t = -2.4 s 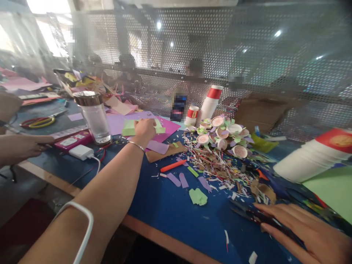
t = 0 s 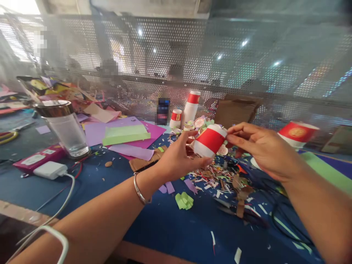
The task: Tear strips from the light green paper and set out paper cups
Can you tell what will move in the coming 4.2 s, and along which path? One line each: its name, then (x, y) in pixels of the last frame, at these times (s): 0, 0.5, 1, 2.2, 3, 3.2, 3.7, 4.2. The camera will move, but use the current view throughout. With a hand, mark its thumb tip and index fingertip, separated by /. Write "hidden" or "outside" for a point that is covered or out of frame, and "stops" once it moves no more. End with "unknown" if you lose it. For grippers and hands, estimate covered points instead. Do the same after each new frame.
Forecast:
large red and white paper cup: (210, 142) (224, 140) hidden (178, 216) (174, 215) (175, 215) (154, 188) (146, 178)
small red and white paper cup: hidden (186, 149) (156, 147) (156, 135) (158, 143) stops
left hand: (210, 162)/(199, 136) (179, 157)/(181, 139) (161, 154)/(159, 139) (161, 143)/(152, 134) (195, 192)/(195, 172) (181, 230)/(200, 195) (154, 185)/(172, 179) (148, 177)/(158, 170)
right hand: (222, 137)/(224, 136) (239, 143)/(241, 142) unknown

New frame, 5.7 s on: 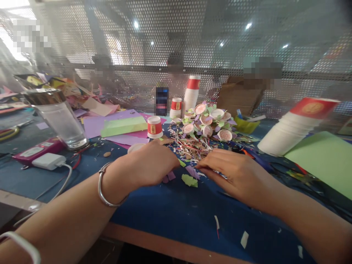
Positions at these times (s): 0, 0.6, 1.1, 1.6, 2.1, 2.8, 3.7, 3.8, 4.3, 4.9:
left hand: (163, 170)/(165, 178) (157, 163)/(165, 165) (158, 168)/(157, 172) (172, 165)/(171, 166) (171, 164)/(172, 164) (213, 166)/(214, 168) (234, 150)/(225, 158) (229, 147)/(225, 156) (222, 143)/(213, 151) (231, 145)/(220, 155)
right hand: (203, 168)/(198, 172) (204, 168)/(198, 170) (205, 168)/(199, 168) (205, 167)/(199, 168) (207, 165)/(202, 167) (219, 155)/(224, 165) (229, 147)/(228, 169) (226, 145)/(226, 167) (216, 145)/(218, 164) (220, 148)/(219, 170)

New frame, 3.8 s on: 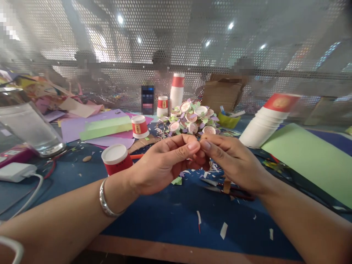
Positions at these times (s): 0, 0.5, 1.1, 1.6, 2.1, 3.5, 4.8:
left hand: (202, 144)/(199, 153) (198, 140)/(190, 149) (203, 142)/(195, 152) (194, 136)/(194, 149) (201, 142)/(189, 150) (199, 141)/(188, 151) (201, 140)/(194, 152)
right hand: (198, 142)/(202, 163) (193, 142)/(197, 160) (195, 145)/(198, 167) (195, 141)/(194, 164) (191, 147)/(197, 167) (189, 147)/(200, 164) (194, 146)/(193, 171)

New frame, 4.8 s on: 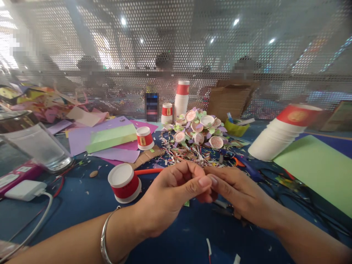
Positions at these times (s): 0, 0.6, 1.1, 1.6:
left hand: (213, 174)/(204, 184) (199, 172)/(193, 169) (173, 189)/(177, 194) (124, 178)/(123, 158)
right hand: (204, 176)/(203, 198) (201, 170)/(203, 183) (200, 175)/(198, 180) (199, 177)/(197, 183)

